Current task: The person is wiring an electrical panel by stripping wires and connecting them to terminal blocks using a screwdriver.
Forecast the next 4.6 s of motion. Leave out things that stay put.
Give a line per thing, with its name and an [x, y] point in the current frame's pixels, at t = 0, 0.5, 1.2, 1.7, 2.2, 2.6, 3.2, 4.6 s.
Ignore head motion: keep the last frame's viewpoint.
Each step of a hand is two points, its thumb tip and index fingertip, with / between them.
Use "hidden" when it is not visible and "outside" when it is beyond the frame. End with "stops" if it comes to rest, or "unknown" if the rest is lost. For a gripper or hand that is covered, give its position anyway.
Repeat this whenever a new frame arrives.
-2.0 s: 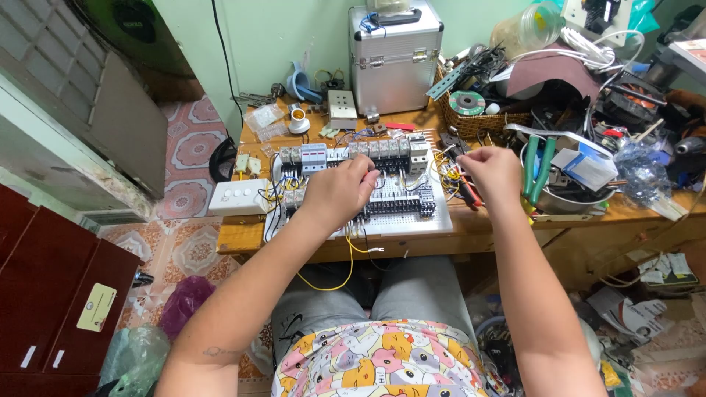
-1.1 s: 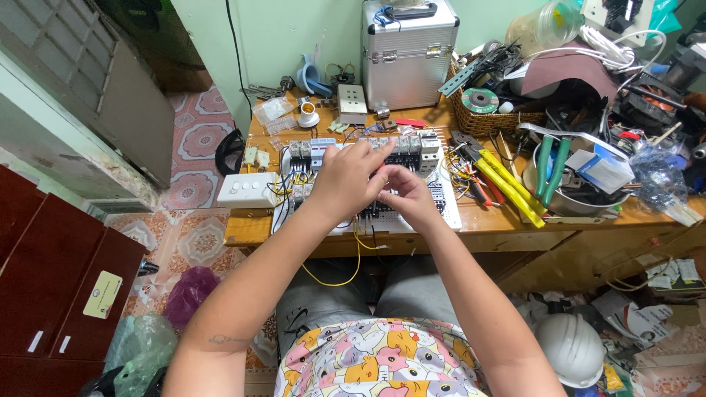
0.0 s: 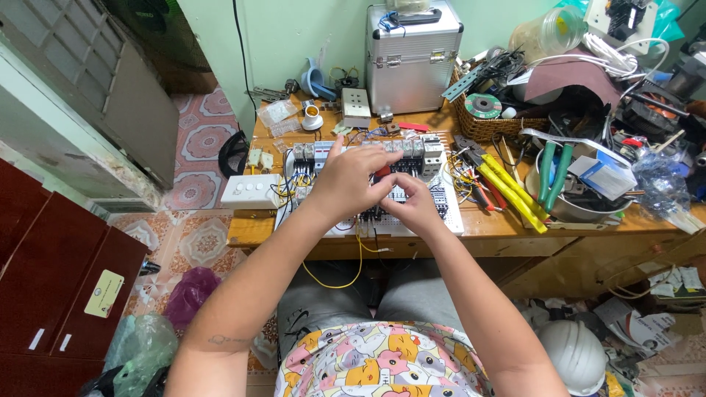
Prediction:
left hand: [395, 176]/[401, 158] [387, 176]/[401, 162] [396, 180]/[396, 165] [391, 179]/[395, 169] [393, 182]/[398, 171] [387, 181]/[400, 167] [394, 177]/[399, 161] [385, 182]/[386, 166]

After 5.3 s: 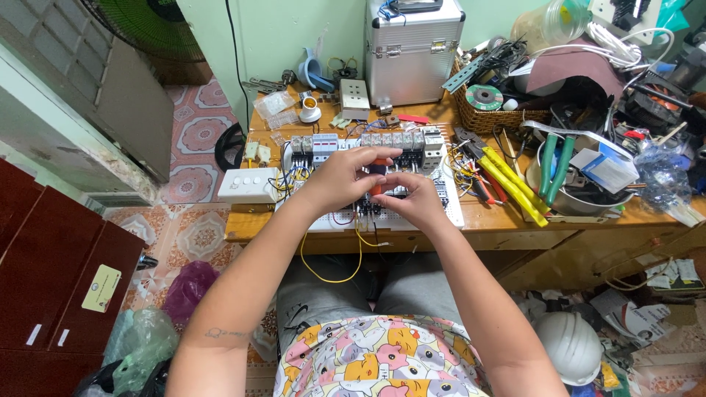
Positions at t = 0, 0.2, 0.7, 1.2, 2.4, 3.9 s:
left hand: [384, 177]/[398, 152] [383, 174]/[398, 150] [387, 185]/[394, 164] [389, 183]/[377, 174] [389, 175]/[382, 158] [386, 170]/[368, 175]
right hand: [373, 198]/[374, 183] [373, 197]/[375, 183] [374, 204]/[377, 189] [369, 203]/[376, 187] [373, 198]/[377, 190] [398, 221]/[407, 219]

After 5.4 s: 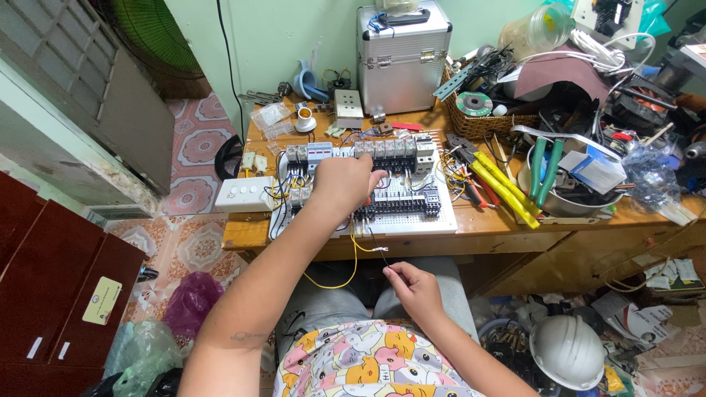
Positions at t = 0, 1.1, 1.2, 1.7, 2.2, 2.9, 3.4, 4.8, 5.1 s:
orange and dark blue screwdriver: [367, 200] hidden hidden hidden hidden hidden hidden [366, 178] [365, 180]
short black wire: [375, 241] [378, 244] [377, 244] [380, 246] [380, 245] [391, 259] [481, 195] hidden hidden
left hand: [379, 175]/[359, 174] [381, 185]/[388, 159] [385, 186]/[387, 158] [388, 178]/[379, 174] [385, 176]/[373, 176] [387, 191]/[385, 172] [376, 181]/[372, 167] [381, 181]/[380, 157] [376, 181]/[374, 154]
right hand: [388, 272]/[385, 273] [388, 272]/[385, 274] [386, 275]/[382, 276] [391, 274]/[387, 276] [391, 275]/[387, 277] [399, 290]/[397, 293] [494, 209]/[488, 213] [360, 201]/[360, 184] [359, 201]/[365, 183]

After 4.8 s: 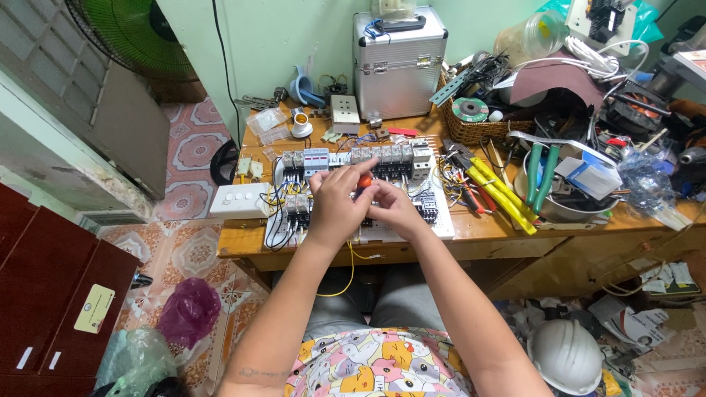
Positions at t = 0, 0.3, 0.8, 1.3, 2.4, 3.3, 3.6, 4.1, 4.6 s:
left hand: [378, 188]/[378, 164] [373, 188]/[371, 161] [363, 191]/[374, 168] [358, 190]/[371, 172] [378, 186]/[380, 172] [371, 188]/[379, 177] [384, 194]/[385, 173] [369, 191]/[376, 176] [378, 191]/[379, 182]

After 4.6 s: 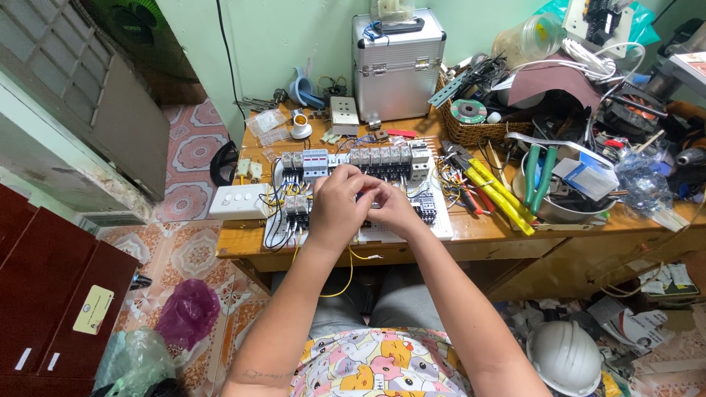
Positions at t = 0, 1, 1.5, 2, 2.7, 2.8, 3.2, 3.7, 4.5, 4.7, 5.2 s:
left hand: [376, 191]/[377, 183] [365, 189]/[375, 174] [371, 188]/[374, 164] [373, 191]/[378, 165] [366, 192]/[369, 172] [367, 193]/[369, 168] [364, 192]/[369, 171] [370, 187]/[359, 191] [369, 185]/[353, 162] [367, 192]/[366, 163] [371, 191]/[366, 158]

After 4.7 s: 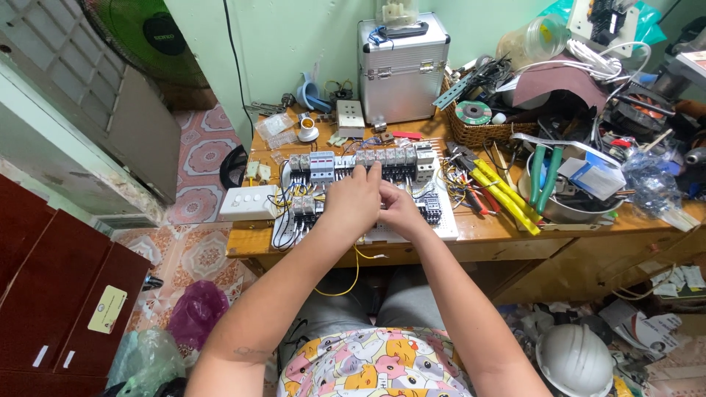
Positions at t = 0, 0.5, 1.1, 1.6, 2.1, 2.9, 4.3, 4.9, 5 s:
left hand: [374, 192]/[372, 164] [377, 191]/[372, 160] [373, 194]/[377, 172] [383, 183]/[370, 182] [383, 182]/[368, 183] [373, 189]/[373, 170] [377, 189]/[369, 181] [382, 183]/[377, 177] [376, 191]/[383, 174]
right hand: [357, 212]/[361, 199] [356, 214]/[359, 196] [359, 210]/[360, 197] [363, 212]/[366, 209] [360, 213]/[363, 209] [360, 216]/[366, 201] [359, 217]/[364, 213] [357, 212]/[365, 205] [360, 215]/[365, 205]

